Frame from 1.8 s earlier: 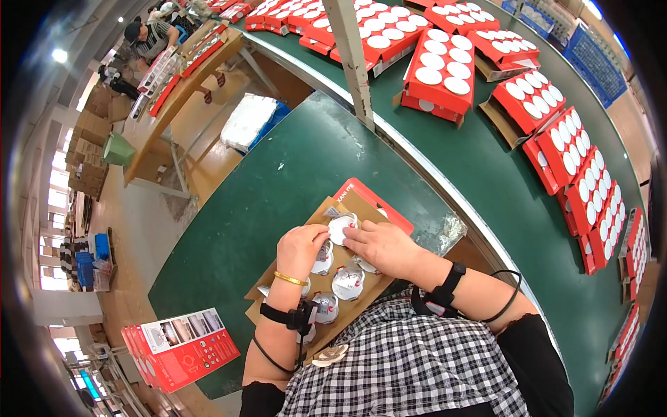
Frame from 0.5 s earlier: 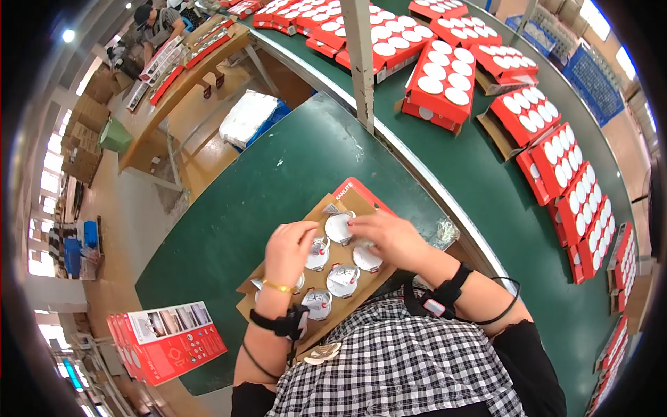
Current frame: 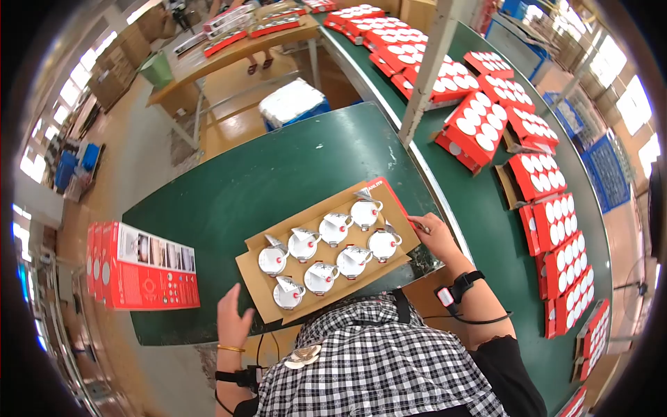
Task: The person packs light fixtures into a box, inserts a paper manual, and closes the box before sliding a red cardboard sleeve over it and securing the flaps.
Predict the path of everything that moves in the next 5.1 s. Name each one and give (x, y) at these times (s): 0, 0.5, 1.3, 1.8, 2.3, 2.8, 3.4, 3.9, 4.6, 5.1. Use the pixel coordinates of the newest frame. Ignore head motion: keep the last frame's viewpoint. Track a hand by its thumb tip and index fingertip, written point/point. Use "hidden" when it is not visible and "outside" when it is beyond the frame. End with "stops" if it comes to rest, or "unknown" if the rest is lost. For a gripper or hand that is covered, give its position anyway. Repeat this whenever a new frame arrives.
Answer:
red cardboard tray of eight lights: (326, 253) (327, 253) (309, 237) (318, 243) (329, 244) (412, 265) (540, 347) (541, 390) (578, 344) (572, 333)
red Xanlite product box: (390, 198) (390, 198) (390, 198) (398, 225) (393, 224) (458, 276) (537, 370) outside (549, 358) (550, 357)
white paper manual: hidden hidden (345, 258) (377, 262) hidden hidden hidden hidden hidden hidden
left hand: (251, 313)/(237, 286) (295, 315)/(262, 288) (247, 294)/(231, 281) (256, 262)/(255, 273) (272, 253)/(287, 245) (390, 244)/(398, 248) (549, 326)/(537, 329) (555, 353)/(547, 355) (548, 324)/(545, 323) (499, 312)/(497, 302)
right hand: (414, 231)/(407, 219) (407, 250)/(391, 217) (391, 207)/(390, 189) (362, 200)/(378, 203) (387, 210)/(391, 216) (460, 273)/(454, 273) (536, 365)/(533, 362) outside (547, 361)/(544, 358) (549, 357)/(546, 353)

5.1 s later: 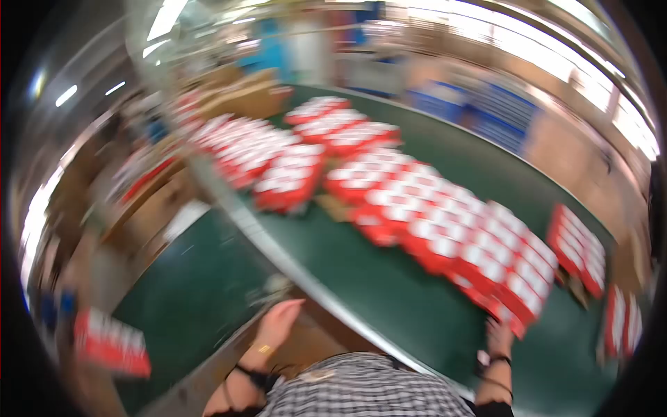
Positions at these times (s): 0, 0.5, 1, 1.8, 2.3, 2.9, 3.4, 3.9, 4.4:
red Xanlite product box: (115, 344) (109, 341) (125, 318) (202, 279) (200, 280) (198, 279) (197, 279) (193, 279) (188, 285)
small metal blade tool: hidden hidden (234, 319) (192, 267) (196, 264) (192, 262) (187, 263) (182, 269) (172, 244)
left hand: (292, 309)/(297, 302) (100, 346)/(84, 343) (117, 337)/(102, 335) (185, 300)/(166, 283) (188, 297)/(169, 280) (186, 295)/(167, 279) (183, 295)/(165, 278) (178, 295)/(159, 277) (146, 289)/(138, 272)
right hand: (504, 318)/(498, 316) (341, 310)/(343, 304) (226, 309)/(229, 306) (193, 267)/(196, 272) (198, 264)/(201, 270) (194, 262)/(196, 269) (186, 261)/(190, 268) (182, 269)/(183, 274) (170, 257)/(165, 245)

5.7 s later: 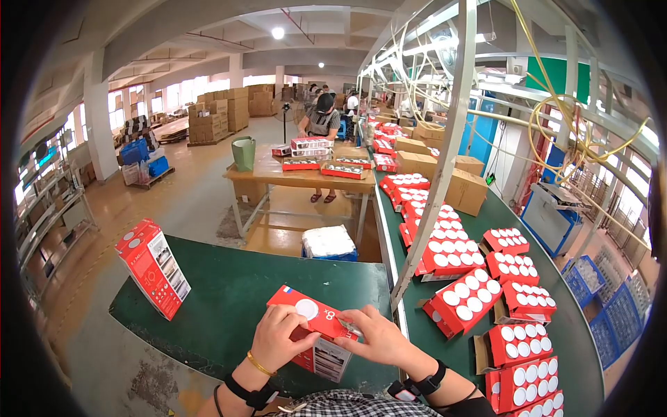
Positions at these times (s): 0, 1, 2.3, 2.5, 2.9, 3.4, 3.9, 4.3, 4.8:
red Xanlite product box: (315, 334) (299, 326) (295, 333) (305, 334) (305, 334) (297, 338) (276, 315) (291, 340) (274, 348)
red cardboard tray of eight lights: hidden hidden hidden (313, 315) (316, 317) (306, 313) (288, 291) (323, 324) hidden
small metal blade tool: (349, 327) (324, 321) (310, 307) (332, 284) (307, 286) (290, 269) (323, 323) (342, 351) (350, 386)
left hand: (315, 334)/(303, 328) (289, 335)/(283, 329) (287, 327)/(282, 321) (292, 328)/(286, 322) (294, 327)/(288, 321) (292, 333)/(287, 328) (274, 298)/(270, 295) (307, 331)/(303, 327) (312, 357)/(310, 354)
right hand: (338, 343)/(341, 317) (318, 337)/(327, 314) (303, 313)/(310, 297) (337, 295)/(339, 285) (308, 296)/(314, 281) (291, 277)/(296, 264) (326, 331)/(315, 318) (342, 360)/(333, 343) (338, 390)/(340, 385)

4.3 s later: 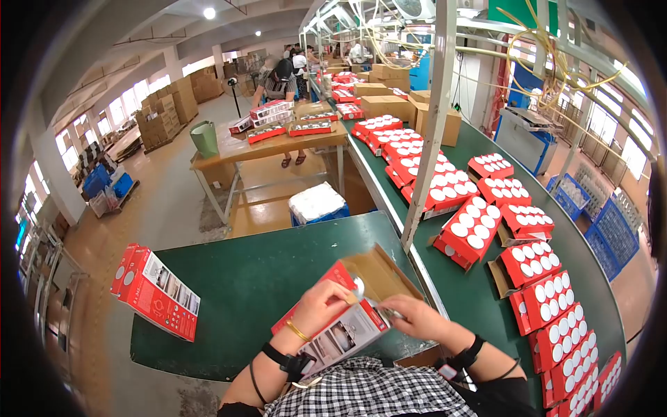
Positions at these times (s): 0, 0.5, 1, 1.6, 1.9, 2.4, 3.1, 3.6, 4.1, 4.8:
red Xanlite product box: (336, 318) (315, 329) (306, 332) (320, 327) (319, 320) (326, 318) (341, 312) (339, 318) (387, 300) (299, 328)
red cardboard tray of eight lights: (362, 291) hidden hidden hidden hidden hidden hidden (360, 324) (376, 322) (369, 320)
small metal blade tool: (390, 312) (399, 343) (382, 321) (403, 327) (402, 327) (400, 326) (400, 319) (394, 311) (403, 290) (416, 302)
left hand: (348, 303)/(343, 300) (355, 327)/(352, 324) (350, 321)/(347, 315) (274, 341)/(276, 337) (270, 337)/(274, 332) (266, 331)/(271, 328) (261, 331)/(270, 328) (250, 328)/(268, 329) unknown
right hand: (393, 320)/(379, 306) (390, 350)/(389, 345) (371, 330)/(380, 324) (387, 333)/(390, 328) (385, 330)/(387, 324) (384, 329)/(384, 325) (390, 324)/(389, 322) (378, 316)/(374, 310) (390, 291)/(392, 285) (403, 305)/(401, 305)

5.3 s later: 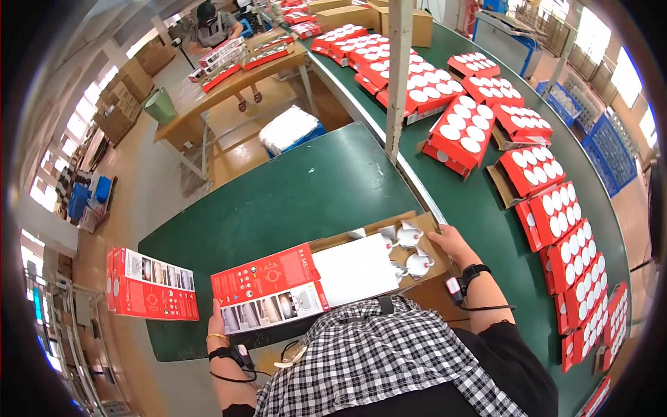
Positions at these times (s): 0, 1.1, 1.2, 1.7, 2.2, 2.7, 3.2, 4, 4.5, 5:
red Xanlite product box: (269, 290) (241, 269) (244, 273) (216, 289) stops
red cardboard tray of eight lights: (373, 263) (391, 253) (396, 253) (390, 255) (391, 256) (391, 253) (391, 255) (378, 248) (248, 270) (265, 272)
white paper manual: (354, 270) (372, 262) (377, 262) (366, 269) (302, 238) (216, 262) (236, 280) (236, 282) hidden hidden
small metal blade tool: (438, 228) (453, 230) (457, 231) (454, 232) (455, 231) (455, 232) (454, 233) (459, 218) (298, 212) (324, 219)
left hand: (211, 299)/(228, 308) (261, 304)/(254, 283) (258, 308)/(253, 288) (347, 262)/(341, 239) (269, 261)/(271, 258) (186, 279)/(192, 273) (206, 282)/(206, 278) (313, 279)/(313, 279) (212, 317)/(217, 316) (218, 308)/(217, 298)
right hand: (428, 236)/(432, 235) (445, 236)/(447, 230) (448, 235)/(449, 230) (443, 237)/(445, 233) (444, 237)/(445, 233) (444, 236)/(445, 233) (444, 236)/(445, 234) (447, 224)/(446, 218) (290, 223)/(295, 217) (311, 231)/(319, 221)

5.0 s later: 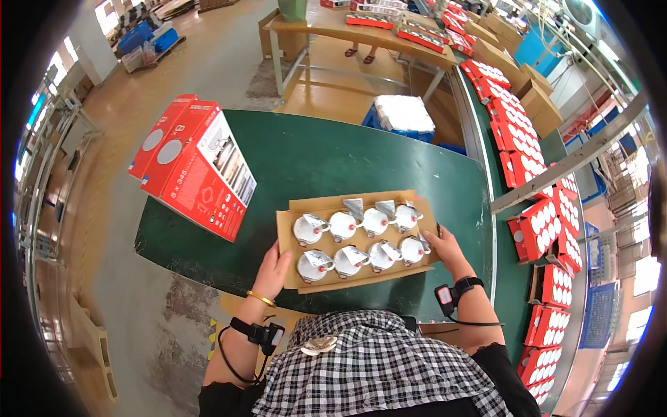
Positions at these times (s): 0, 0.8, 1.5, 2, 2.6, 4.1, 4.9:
red cardboard tray of eight lights: (357, 242) (408, 264) stops
left hand: (289, 253)/(287, 238) (370, 234)/(373, 228) (363, 261)/(365, 255) (367, 277)/(369, 272) (373, 274)/(375, 270) (414, 244)/(414, 241) (412, 280)/(413, 277)
right hand: (425, 233)/(428, 226) (408, 274)/(395, 261) (405, 296)/(391, 288) (402, 297)/(386, 285) (407, 298)/(394, 287) (441, 278)/(434, 266) (437, 298)/(431, 285)

